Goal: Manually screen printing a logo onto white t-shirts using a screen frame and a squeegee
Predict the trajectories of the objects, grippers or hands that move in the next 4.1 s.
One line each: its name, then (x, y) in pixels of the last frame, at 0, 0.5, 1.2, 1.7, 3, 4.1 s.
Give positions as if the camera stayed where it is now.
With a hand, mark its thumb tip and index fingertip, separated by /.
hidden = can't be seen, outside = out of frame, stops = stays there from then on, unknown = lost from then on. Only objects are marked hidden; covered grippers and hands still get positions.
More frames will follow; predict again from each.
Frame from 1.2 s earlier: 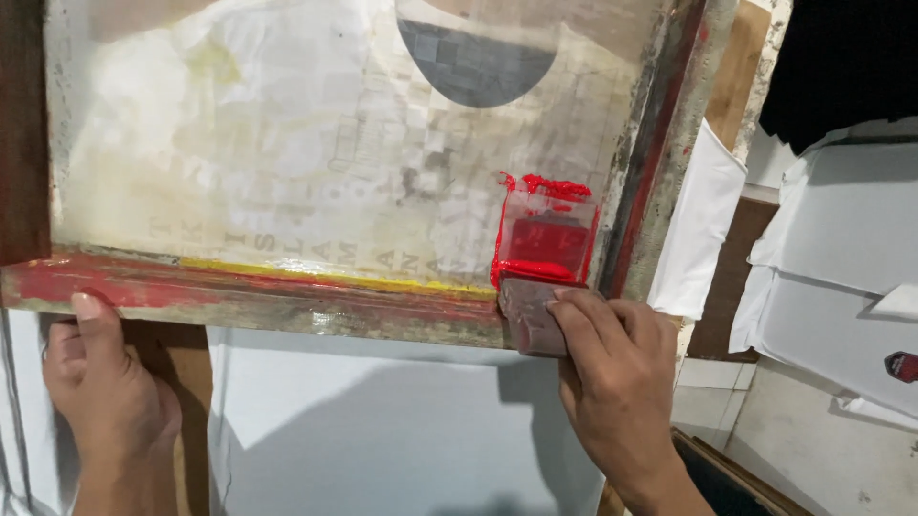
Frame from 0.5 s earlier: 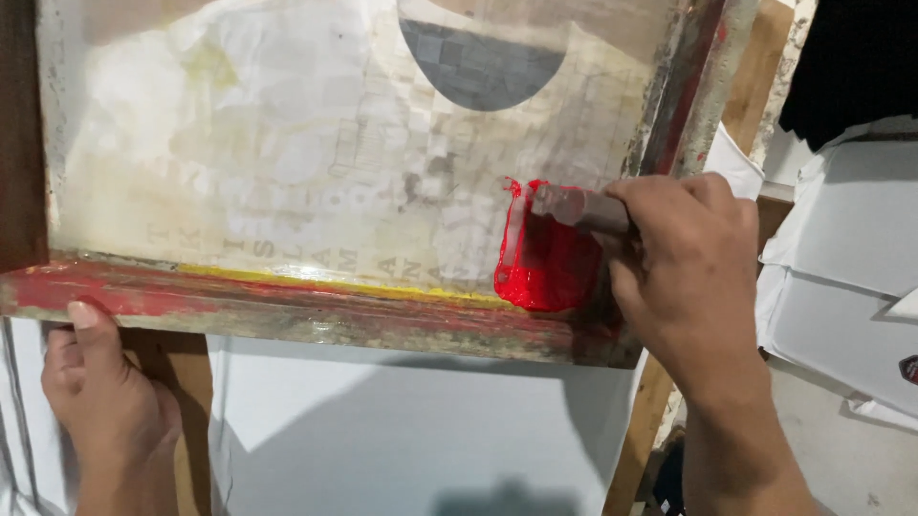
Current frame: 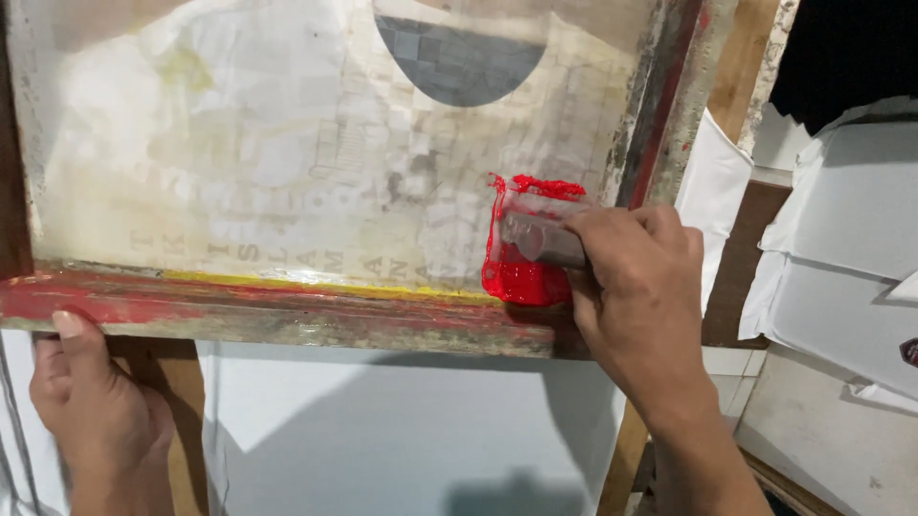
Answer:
small squeegee: (542, 236) (541, 301) (561, 188) (539, 246) (558, 339) (558, 339)
wooden screen printing frame: (337, 158) (340, 156) (338, 156) (343, 152) (332, 130) (371, 140)
white t-shirt on a board: (402, 394) (402, 394) (402, 394) (402, 394) (409, 376) (541, 453)
left hand: (61, 312)/(78, 296) (63, 311)/(83, 305) (61, 310)/(87, 327) (62, 310)/(86, 306) (66, 322)/(90, 327) outside/(68, 310)
right hand: (590, 271)/(565, 229) (584, 327)/(560, 291) (588, 216)/(579, 189) (590, 282)/(563, 250) (612, 406)/(614, 386) outside

